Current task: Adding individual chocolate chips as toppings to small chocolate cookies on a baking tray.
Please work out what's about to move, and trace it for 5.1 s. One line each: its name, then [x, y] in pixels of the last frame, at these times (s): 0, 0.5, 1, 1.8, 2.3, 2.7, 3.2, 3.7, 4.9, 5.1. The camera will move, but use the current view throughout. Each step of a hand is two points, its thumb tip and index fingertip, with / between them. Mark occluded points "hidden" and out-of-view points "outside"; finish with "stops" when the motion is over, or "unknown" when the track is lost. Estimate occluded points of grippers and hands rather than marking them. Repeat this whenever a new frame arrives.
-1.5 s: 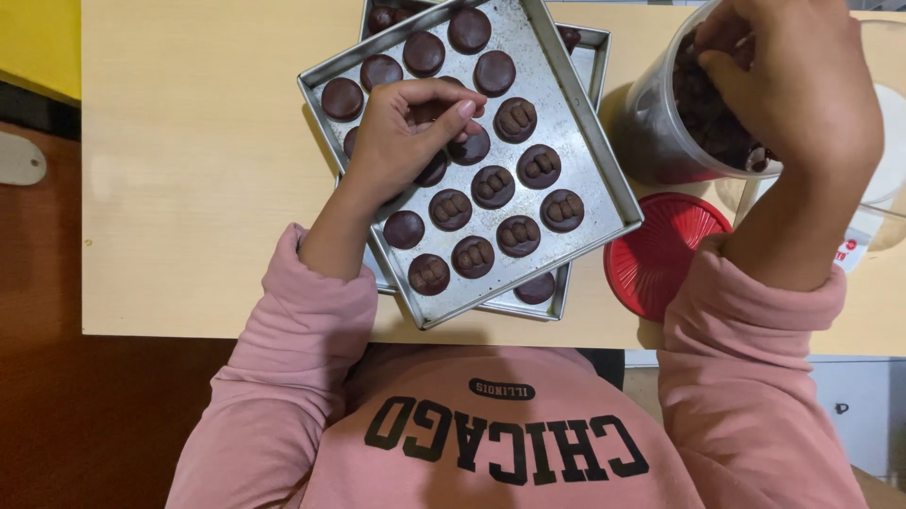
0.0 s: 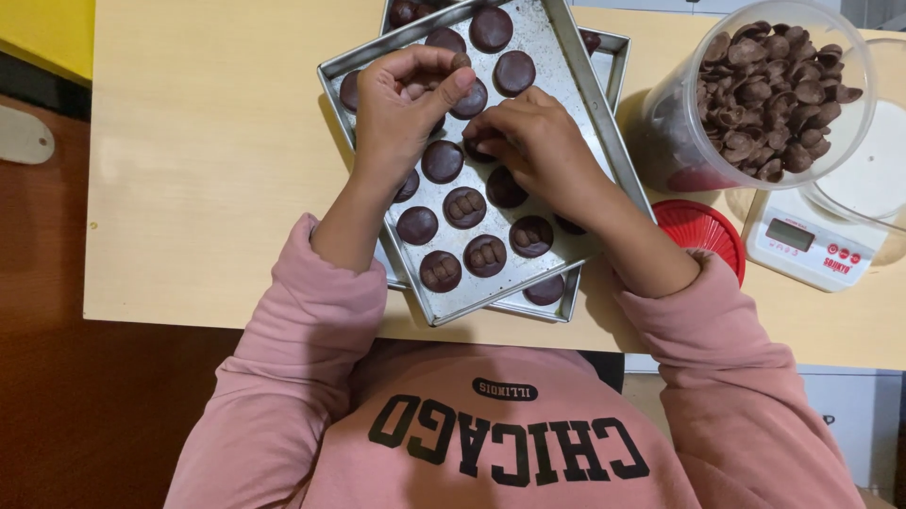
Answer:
brown chocolate chip: [463, 62] [466, 65] [468, 65] [484, 78] [492, 97] [484, 141] stops
brown chocolate chip: hidden hidden hidden hidden hidden hidden hidden hidden [659, 70] [532, 118]
left hand: [473, 73]/[464, 69] [476, 77]/[467, 71] [473, 72]/[469, 70] [484, 87]/[482, 79] [469, 76]/[477, 73] [456, 67]/[464, 59] [458, 68]/[466, 63] [463, 71]/[469, 69] [493, 99]/[501, 87] [504, 122]/[513, 82]
right hand: [481, 143]/[471, 138] [486, 139]/[473, 133] [477, 145]/[474, 139] [497, 105]/[509, 101] [489, 112]/[490, 92] [492, 149]/[481, 129] [491, 151]/[478, 130] [488, 145]/[484, 136] [669, 76]/[676, 71] [536, 122]/[543, 116]

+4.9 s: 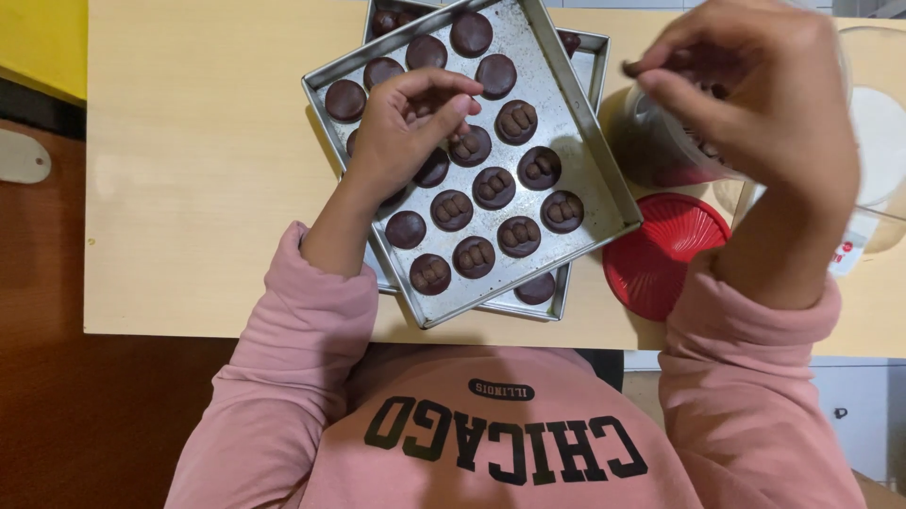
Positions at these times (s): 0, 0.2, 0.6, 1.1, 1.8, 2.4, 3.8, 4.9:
brown chocolate chip: [630, 68] [506, 120] [482, 111] [472, 105] [484, 96] [486, 95] [478, 136] hidden
left hand: [469, 103]/[477, 91] [480, 125]/[489, 86] [478, 122]/[479, 96] [472, 110]/[467, 96] [452, 83]/[446, 70] [453, 84]/[447, 71] [453, 86]/[449, 74] [479, 121]/[471, 105]
right hand: [640, 73]/[645, 69] [510, 123]/[515, 117] [474, 118]/[485, 102] [475, 110]/[480, 95] [485, 99]/[485, 85] [487, 94]/[481, 81] [489, 147]/[472, 124] [521, 105]/[511, 97]

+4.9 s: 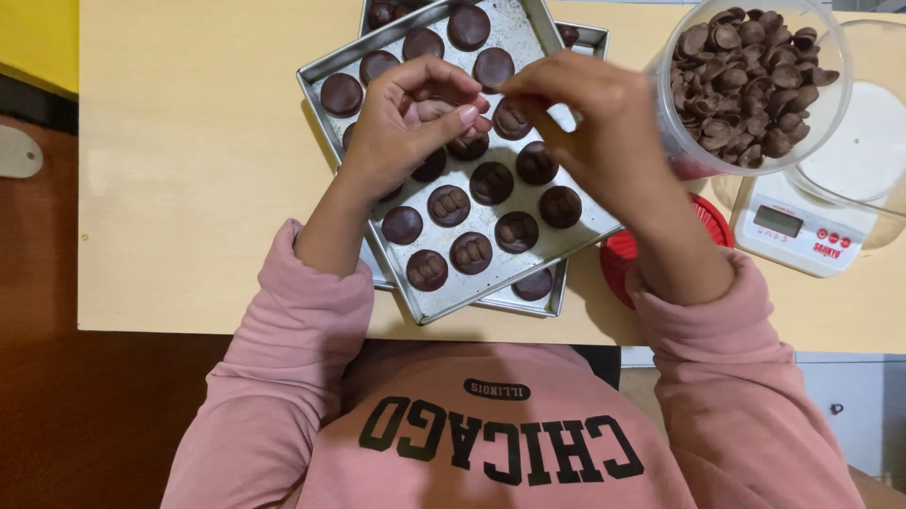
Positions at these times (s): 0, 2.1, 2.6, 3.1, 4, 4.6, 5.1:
small bunch of chocolate chips: hidden hidden hidden [597, 33] [404, 43] [335, 18] [345, 18]
left hand: [476, 114]/[469, 97] [708, 49]/[727, 58] unknown
right hand: [519, 97]/[509, 89] [860, 34]/[886, 17] [839, 29]/[871, 22] [605, 50]/[612, 11] [433, 79]/[425, 56] [378, 218]/[372, 199] [382, 215]/[370, 192]

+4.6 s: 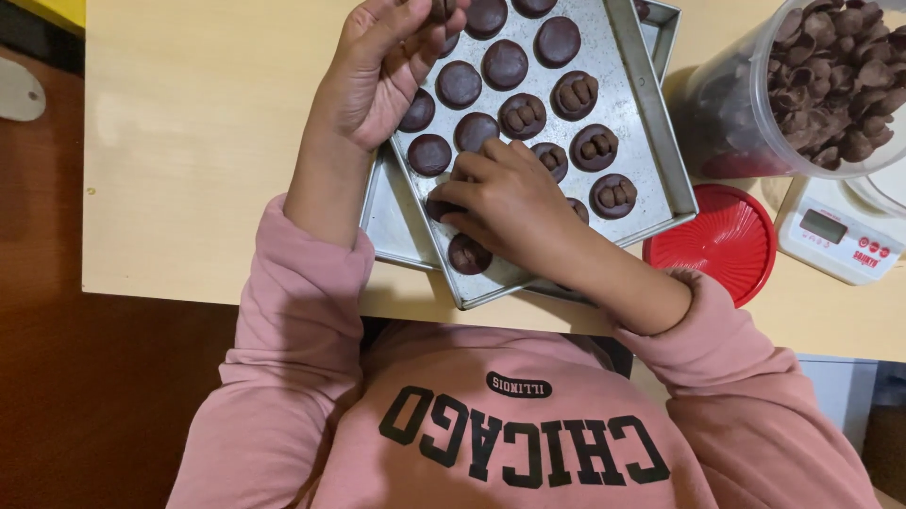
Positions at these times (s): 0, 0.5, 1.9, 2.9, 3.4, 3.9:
small bunch of chocolate chips: [442, 7] [450, 7] [506, 75] [480, 31] [494, 53] [507, 70]
brown chocolate chip: hidden hidden [516, 78] [449, 198] [456, 194] [456, 194]
left hand: [427, 4]/outside [436, 7]/outside [506, 70]/[506, 58] [477, 22]/[480, 11] [493, 52]/[495, 34] [508, 78]/[500, 61]
right hand: [445, 217]/[441, 197] [447, 214]/[439, 190] [511, 86]/[516, 56] [454, 207]/[448, 189] [469, 140]/[484, 115] [511, 81]/[508, 63]

